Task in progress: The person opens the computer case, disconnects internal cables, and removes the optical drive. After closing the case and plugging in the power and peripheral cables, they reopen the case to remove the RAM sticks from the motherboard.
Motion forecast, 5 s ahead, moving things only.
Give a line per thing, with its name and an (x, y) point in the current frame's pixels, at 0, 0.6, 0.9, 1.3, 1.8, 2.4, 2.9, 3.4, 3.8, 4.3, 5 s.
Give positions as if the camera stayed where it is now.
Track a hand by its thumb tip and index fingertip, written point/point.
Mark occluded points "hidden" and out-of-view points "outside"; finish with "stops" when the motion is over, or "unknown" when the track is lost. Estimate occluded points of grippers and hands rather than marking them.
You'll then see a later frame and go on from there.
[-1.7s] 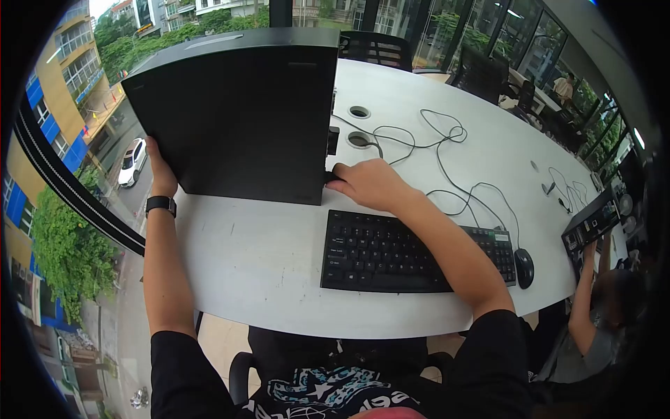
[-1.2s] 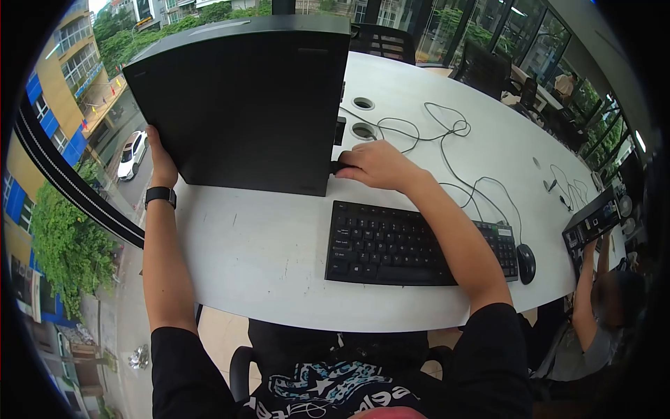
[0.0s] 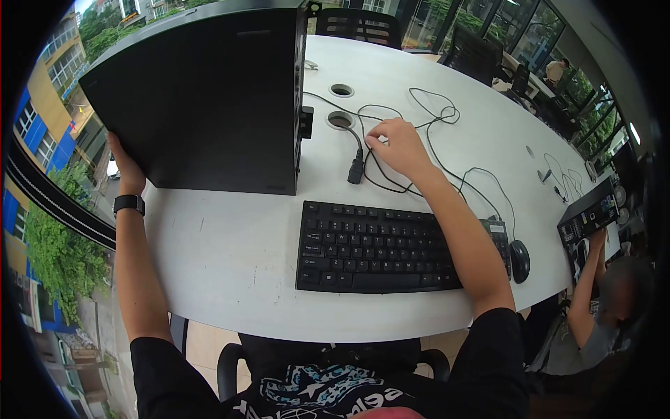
black desktop computer case: (204, 103) (204, 103) (204, 103) (204, 103) (204, 103) (204, 103) (204, 103) (199, 98) (199, 101) (187, 120) (199, 131)
thin black peripheral cable: (371, 141) (373, 150) (355, 165) (346, 157) stops
left hand: (106, 132)/(124, 119) (106, 131)/(121, 119) (105, 132)/(124, 118) (116, 131)/(136, 117) (115, 127)/(143, 112) (113, 131)/(144, 115) (113, 130)/(142, 109) (114, 122)/(135, 97) (110, 167)/(107, 136) (123, 202)/(99, 168) (110, 207)/(157, 189)
right hand: (367, 139)/(373, 137) (374, 150)/(378, 151) (360, 169)/(366, 166) (370, 146)/(380, 147) (371, 213)/(378, 212) (432, 184)/(434, 189) (411, 177)/(415, 171) (306, 58)/(314, 57) (328, 47)/(299, 51) (306, 30)/(288, 42) (287, 34)/(270, 42)

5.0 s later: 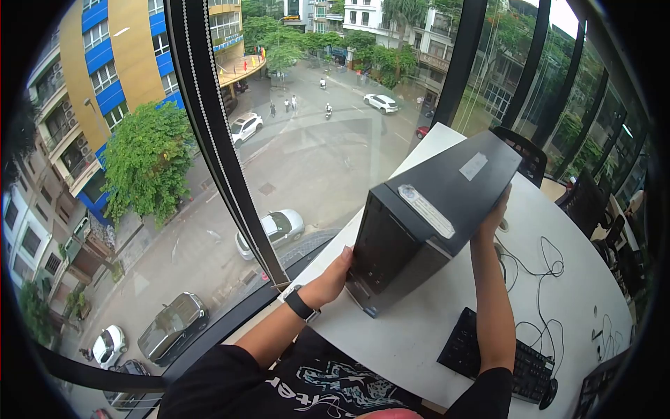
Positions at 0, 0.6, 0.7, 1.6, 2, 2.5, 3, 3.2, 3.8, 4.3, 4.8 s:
black desktop computer case: (427, 222) (430, 226) (432, 226) (430, 222) (439, 219) (448, 204) (449, 197) (453, 198) (455, 194) (463, 199) (465, 200)
computer case side panel: hidden hidden hidden (391, 225) (408, 229) (435, 216) (439, 204) (443, 204) (447, 201) (456, 203) (459, 205)
left hand: (348, 245)/(377, 246) (410, 195)/(423, 194) (420, 181)/(432, 180) (386, 149)/(403, 155) (382, 152)/(395, 160) (376, 151)/(385, 162) (381, 153)/(383, 168) (386, 157)/(381, 172) (394, 167)/(385, 177) (369, 142)/(374, 132) outside
right hand: (510, 186)/(490, 176) (492, 188)/(487, 177) (507, 209)/(510, 183) (401, 308)/(450, 283) (432, 282)/(491, 267) (492, 239)/(537, 205) (513, 230)/(545, 191) (519, 232)/(546, 191) (533, 225)/(547, 182) stops

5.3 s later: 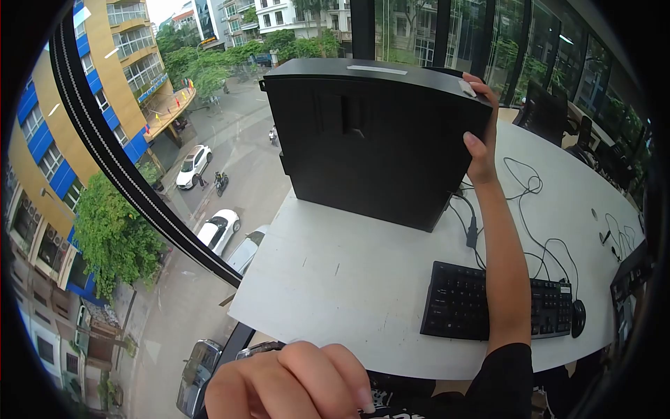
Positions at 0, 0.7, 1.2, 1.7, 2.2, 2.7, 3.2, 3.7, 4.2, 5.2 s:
left hand: outside (297, 98)/(328, 92) (297, 118)/(319, 105) (315, 130)/(320, 133) (302, 144)/(311, 151) (295, 138)/(299, 141) (308, 137)/(299, 138) (324, 140)/(303, 135) (346, 116)/(301, 58) (331, 119)/(305, 67)

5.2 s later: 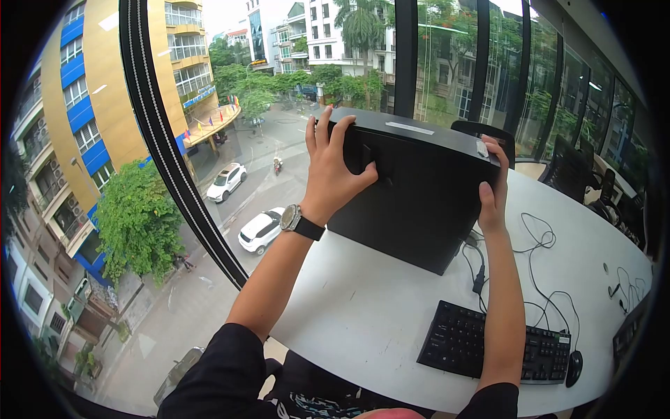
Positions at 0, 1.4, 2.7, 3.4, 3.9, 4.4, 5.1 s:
computer case side panel: (403, 199) (367, 278) (354, 300) (353, 300) (356, 310) stops
left hand: (368, 166)/(352, 119) (318, 261)/(306, 216) (311, 346)/(315, 302) (311, 345)/(319, 307) (375, 227)/(367, 213) (374, 228)/(364, 214) (420, 195)/(391, 180)

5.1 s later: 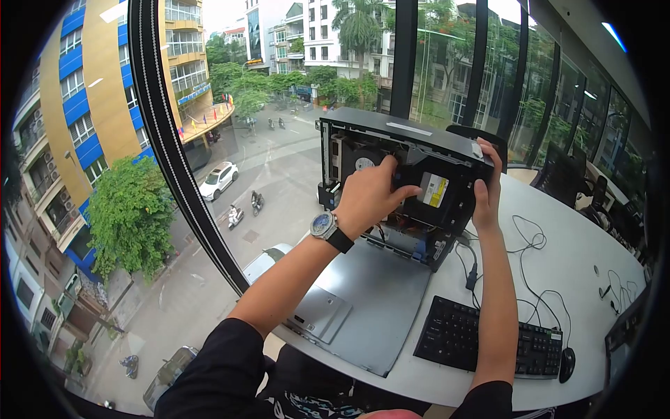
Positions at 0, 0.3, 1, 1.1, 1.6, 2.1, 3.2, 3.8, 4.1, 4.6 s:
slim black optical drive with yellow label: (431, 191) (421, 190) (389, 294) (390, 293) (389, 294) (399, 283) stops
left hand: (417, 192)/(390, 178) (405, 193)/(380, 177) (379, 278)/(375, 275) (379, 276)/(370, 274) (379, 285)/(354, 278) (374, 316)/(397, 260) (422, 227)/(465, 180) (417, 223)/(471, 187) (413, 220)/(458, 203) (415, 217)/(446, 205)

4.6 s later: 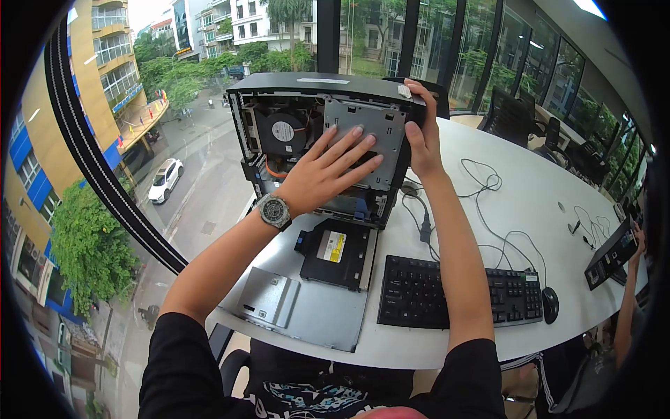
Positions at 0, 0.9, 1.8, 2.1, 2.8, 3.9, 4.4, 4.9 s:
silver metal drive cage: (362, 145) (361, 143) (360, 155) (343, 218) (346, 250) stops
left hand: (346, 175)/(377, 157) (339, 184)/(339, 173) (335, 192)/(337, 183) (311, 253)/(312, 244) (330, 279)/(325, 266) (363, 118)/(349, 118) (335, 70)/(319, 66) (334, 60)/(310, 80)
right hand: (405, 121)/(412, 86) (406, 121)/(411, 86) (405, 124)/(413, 87) (404, 121)/(412, 87) (405, 121)/(413, 87) (407, 113)/(413, 87) (379, 103)/(382, 91) (381, 90)/(383, 92)

